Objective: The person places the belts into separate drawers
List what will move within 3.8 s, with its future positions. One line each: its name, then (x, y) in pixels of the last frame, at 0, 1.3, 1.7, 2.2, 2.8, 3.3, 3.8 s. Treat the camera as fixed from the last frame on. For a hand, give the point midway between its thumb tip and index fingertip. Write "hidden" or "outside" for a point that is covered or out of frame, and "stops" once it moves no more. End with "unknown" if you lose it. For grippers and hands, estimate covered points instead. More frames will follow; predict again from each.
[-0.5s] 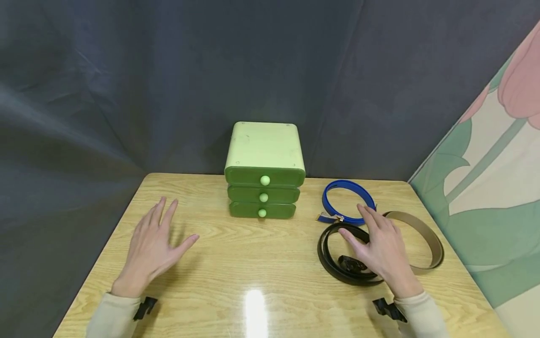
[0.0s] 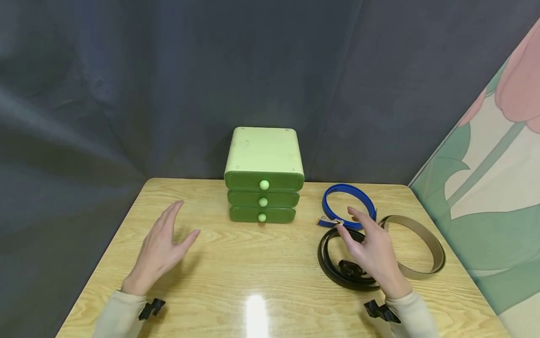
left hand: (196, 216) (198, 210) (204, 209) (211, 206) (219, 200) (226, 196) (231, 185)
right hand: (350, 217) (322, 210) (316, 209) (310, 206) (300, 202) (289, 198) (275, 190)

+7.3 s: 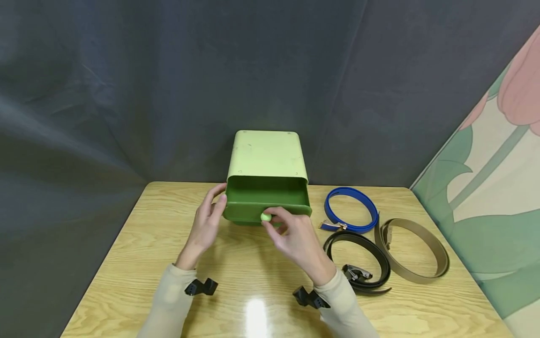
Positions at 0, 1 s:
right hand: (270, 219) (270, 236)

